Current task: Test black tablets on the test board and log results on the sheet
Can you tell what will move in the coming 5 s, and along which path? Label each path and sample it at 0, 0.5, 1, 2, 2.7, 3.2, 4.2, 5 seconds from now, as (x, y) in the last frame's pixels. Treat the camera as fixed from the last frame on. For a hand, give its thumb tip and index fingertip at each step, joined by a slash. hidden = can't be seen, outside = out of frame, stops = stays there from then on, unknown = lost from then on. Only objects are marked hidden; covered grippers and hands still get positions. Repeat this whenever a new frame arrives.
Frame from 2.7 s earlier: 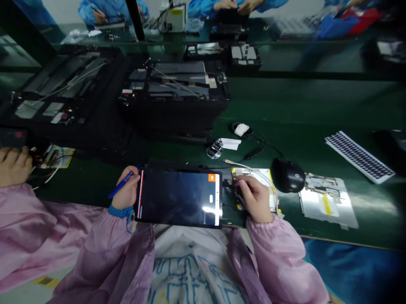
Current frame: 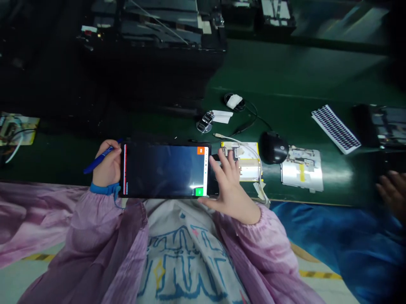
blue pen: (100, 158) (99, 158) (98, 158) (96, 159) (95, 158) (97, 158) (65, 191) (88, 202)
left hand: (123, 149)/(116, 148) (122, 147)/(115, 146) (120, 146)/(114, 146) (118, 149)/(112, 148) (117, 148)/(112, 147) (119, 148)/(112, 148) (94, 174)/(74, 185) (96, 194)/(128, 182)
right hand: (199, 195)/(211, 157) (232, 156)/(238, 146) (233, 156)/(237, 144) (229, 164)/(221, 160) (228, 164)/(226, 164) (228, 163)/(226, 164) (225, 173)/(217, 169) (184, 168)/(182, 152)

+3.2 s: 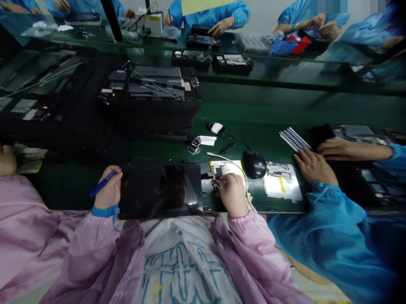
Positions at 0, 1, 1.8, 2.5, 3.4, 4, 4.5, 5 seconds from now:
black tablet: (161, 190) (162, 188) (160, 189) (162, 184) (160, 185) (158, 183) (203, 163) (261, 137)
blue pen: (105, 182) (78, 212) (100, 220) (165, 193) (161, 189) (113, 184) hidden hidden
left hand: (124, 172)/(117, 171) (104, 196)/(85, 207) (109, 211)/(133, 201) (180, 193)/(179, 195) (177, 187)/(173, 191) (138, 183)/(140, 182) unknown
right hand: (219, 180)/(217, 182) (213, 189)/(206, 186) (180, 187)/(178, 173) (199, 151)/(196, 155) (184, 194)/(183, 192) (190, 189)/(198, 169) unknown

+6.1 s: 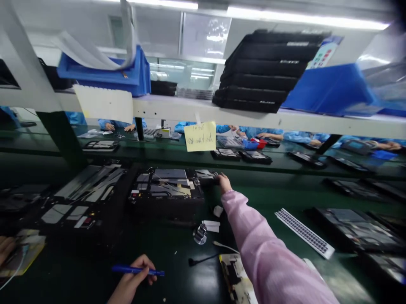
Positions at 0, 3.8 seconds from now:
blue pen: (138, 271) (27, 231)
white log sheet with printed table: (105, 52) (108, 62)
white paper form with handwriting: (95, 62) (115, 160)
left hand: (149, 263)/(152, 273) (56, 248)/(49, 241)
right hand: (217, 170)/(217, 169) (144, 95)/(135, 94)

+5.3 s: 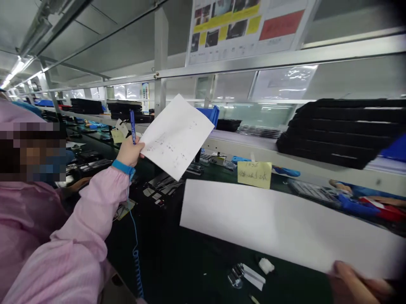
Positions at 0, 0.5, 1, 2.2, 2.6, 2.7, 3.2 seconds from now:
blue pen: (133, 127) (161, 125) (189, 122) (202, 242) (203, 250) (201, 251) (189, 247)
white log sheet with printed table: hidden hidden hidden (213, 301) outside outside outside
white paper form with handwriting: (176, 137) (189, 123) (201, 110) hidden hidden hidden hidden

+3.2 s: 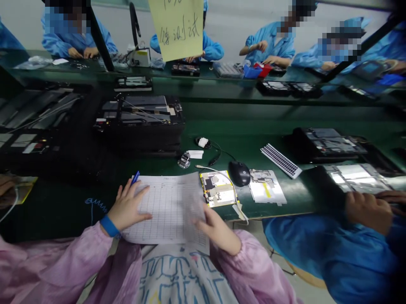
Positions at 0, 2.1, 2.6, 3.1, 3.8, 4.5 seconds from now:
white log sheet with printed table: (166, 211) (174, 202) stops
yellow and white pen with figure topper: hidden (109, 258) (135, 233) (133, 240) (128, 213) (132, 211)
left hand: (149, 212)/(148, 187) (108, 262)/(125, 257) (137, 241)/(147, 242) (133, 240)/(137, 226) (153, 218)/(144, 226) (149, 218)/(138, 223)

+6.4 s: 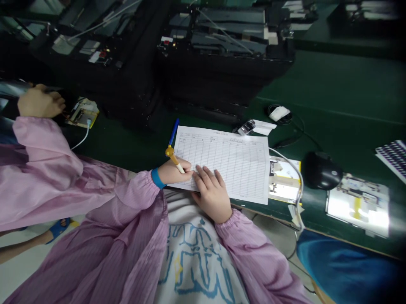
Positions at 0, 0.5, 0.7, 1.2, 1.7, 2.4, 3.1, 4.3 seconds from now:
yellow and white pen with figure topper: (176, 161) (176, 160) (177, 161) (176, 162) (172, 156) (168, 164) (167, 164) (174, 165)

